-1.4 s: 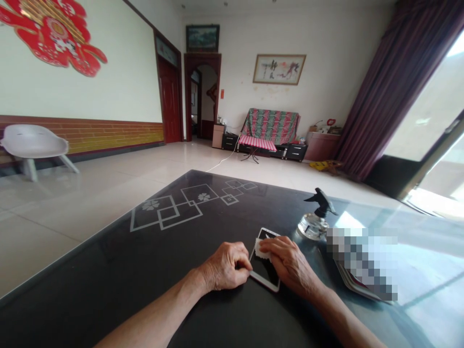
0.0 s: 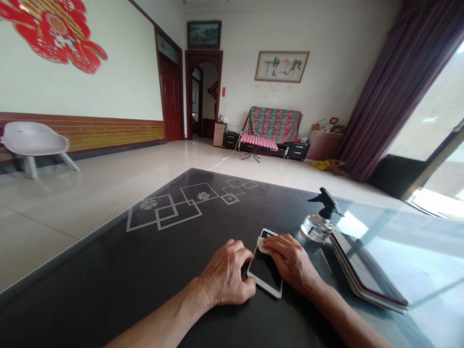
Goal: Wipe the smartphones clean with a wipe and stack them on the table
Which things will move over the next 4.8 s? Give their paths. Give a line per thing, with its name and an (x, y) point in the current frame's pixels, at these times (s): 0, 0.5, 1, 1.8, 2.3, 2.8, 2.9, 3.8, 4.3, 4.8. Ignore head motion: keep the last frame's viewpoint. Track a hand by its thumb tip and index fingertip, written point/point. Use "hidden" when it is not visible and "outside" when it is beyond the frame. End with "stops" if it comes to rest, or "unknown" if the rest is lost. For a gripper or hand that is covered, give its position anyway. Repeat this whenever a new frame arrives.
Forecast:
white wipe: (263, 245) (269, 237) (263, 249) (263, 252) (244, 263) (242, 260) (240, 261) (242, 263) (243, 278) (241, 262)
left hand: (253, 281)/(256, 264) (279, 290)/(258, 244) (249, 296)/(237, 261) (250, 300)/(236, 261) (246, 299)/(236, 260) (247, 300)/(234, 257) (248, 300)/(233, 257) (248, 300)/(234, 257) (248, 300)/(234, 258) (244, 309)/(237, 260)
right hand: (275, 250)/(262, 249) (279, 245)/(268, 241) (274, 255)/(261, 254) (274, 255)/(262, 257) (258, 269)/(242, 270) (256, 265)/(241, 265) (253, 266)/(237, 266) (254, 268)/(240, 271) (256, 275)/(243, 287) (253, 265)/(238, 265)

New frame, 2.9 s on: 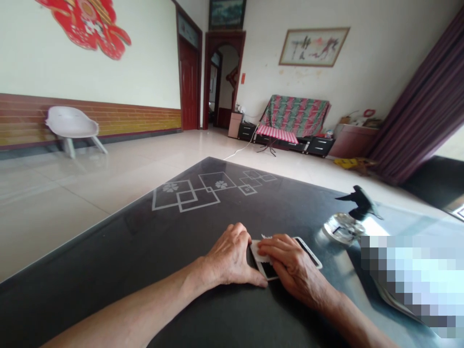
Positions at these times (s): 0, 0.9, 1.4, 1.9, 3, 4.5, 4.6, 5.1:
white wipe: (260, 250) (262, 253) (264, 267) (261, 251) (267, 269) (299, 250) (299, 250) (286, 247)
left hand: (267, 288)/(253, 246) (267, 288)/(253, 246) (268, 288)/(253, 247) (264, 296)/(256, 249) (262, 289)/(257, 249) (258, 272)/(255, 248) stops
right hand: (274, 257)/(258, 255) (275, 259)/(261, 260) (278, 266)/(264, 275) (274, 256)/(258, 254) (276, 278)/(264, 278) (307, 258)/(294, 251) (306, 259)/(292, 252) (295, 261)/(277, 249)

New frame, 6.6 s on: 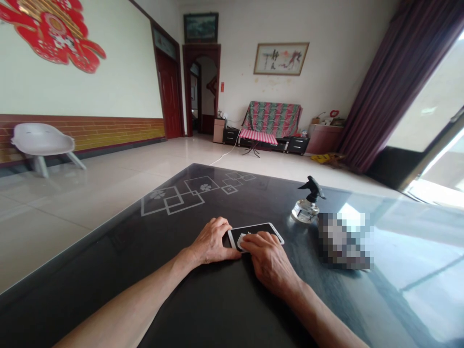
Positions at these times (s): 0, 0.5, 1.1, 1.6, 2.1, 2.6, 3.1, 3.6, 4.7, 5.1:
white wipe: (243, 241) (244, 229) (251, 242) (244, 228) (258, 228) (255, 225) (243, 227) (263, 222) (258, 226) (246, 231)
left hand: (241, 257)/(235, 233) (241, 259)/(234, 234) (240, 257)/(234, 235) (238, 253)/(234, 233) (237, 251)/(234, 231) (234, 246)/(236, 225) (237, 248)/(236, 225) (236, 246)/(236, 225) (234, 244)/(236, 225) (233, 244)/(235, 225)
right hand: (254, 252)/(239, 249) (253, 236)/(238, 230) (261, 252)/(245, 241) (251, 237)/(240, 229) (264, 235)/(253, 227) (263, 234)/(249, 225) (254, 237)/(237, 228) (270, 228)/(258, 223) (266, 234)/(253, 228) (257, 239)/(243, 234)

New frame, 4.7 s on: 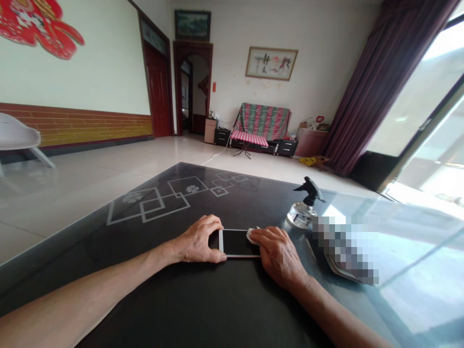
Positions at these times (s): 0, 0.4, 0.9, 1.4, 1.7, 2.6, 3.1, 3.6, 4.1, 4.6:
white smartphone with black screen: (245, 244) (247, 243) (246, 241) (247, 238) (246, 238) (248, 238) (246, 233) (247, 233) (245, 237) (248, 246)
white wipe: (252, 235) (238, 242) (258, 229) (259, 225) (257, 225) (260, 226) (260, 226) (238, 233) (263, 225) (260, 229)
left hand: (223, 259)/(225, 233) (222, 258)/(225, 233) (223, 251)/(228, 227) (226, 255)/(228, 229) (231, 254)/(230, 226) (237, 254)/(234, 228) (242, 251)/(229, 232) (243, 251)/(229, 232) (247, 263)/(228, 241) (249, 277)/(234, 249)
right hand: (261, 244)/(246, 238) (251, 251)/(234, 246) (267, 237)/(254, 231) (269, 235)/(254, 227) (271, 235)/(256, 227) (270, 233)/(257, 226) (268, 234)/(256, 227) (250, 242)/(234, 237) (272, 233)/(261, 226) (269, 236)/(258, 230)

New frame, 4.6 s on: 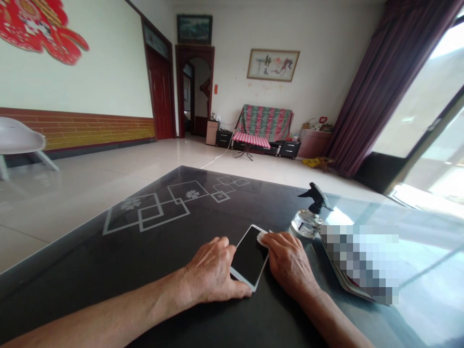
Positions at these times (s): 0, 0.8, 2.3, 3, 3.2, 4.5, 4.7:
white wipe: (262, 239) (259, 239) (263, 234) (253, 239) (260, 246) (250, 255) (252, 258)
left hand: (251, 294)/(235, 261) (253, 291)/(237, 262) (253, 282)/(238, 257) (253, 282)/(238, 257) (254, 283)/(238, 257) (239, 268)/(236, 261) (236, 266)/(238, 259)
right hand: (272, 247)/(260, 240) (271, 250)/(253, 239) (275, 243)/(257, 236) (265, 248)/(247, 243) (274, 257)/(253, 250) (266, 269)/(244, 262) (267, 271)/(244, 266)

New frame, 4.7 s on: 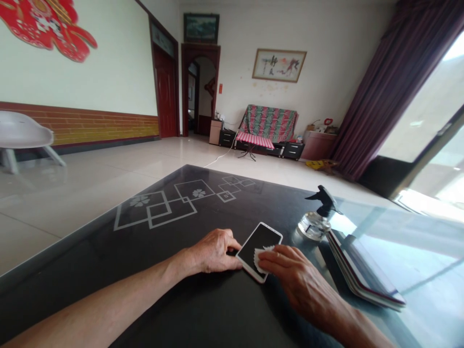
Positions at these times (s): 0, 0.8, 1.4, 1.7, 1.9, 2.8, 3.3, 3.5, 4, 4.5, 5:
white smartphone with black screen: (260, 251) (259, 251) (260, 251) (260, 251) (259, 251) (255, 251) (250, 249) stops
white wipe: (261, 258) (250, 258) (264, 272) (266, 254) (272, 242) (269, 239) (270, 246) (275, 256) (265, 244) (256, 241) (256, 248)
left hand: (244, 265)/(246, 259) (236, 261)/(242, 255) (235, 260)/(240, 256) (238, 262)/(239, 257) (241, 262)/(239, 255) (242, 270)/(243, 236) (238, 267)/(245, 233) stops
right hand: (276, 272)/(253, 266) (264, 273)/(242, 266) (280, 289)/(256, 282) (281, 268)/(259, 260) (286, 254)/(267, 246) (280, 251)/(263, 243) (280, 250)/(267, 251) (282, 256)/(276, 264) (275, 250)/(261, 249) (270, 252)/(251, 244) (268, 257)/(252, 253)

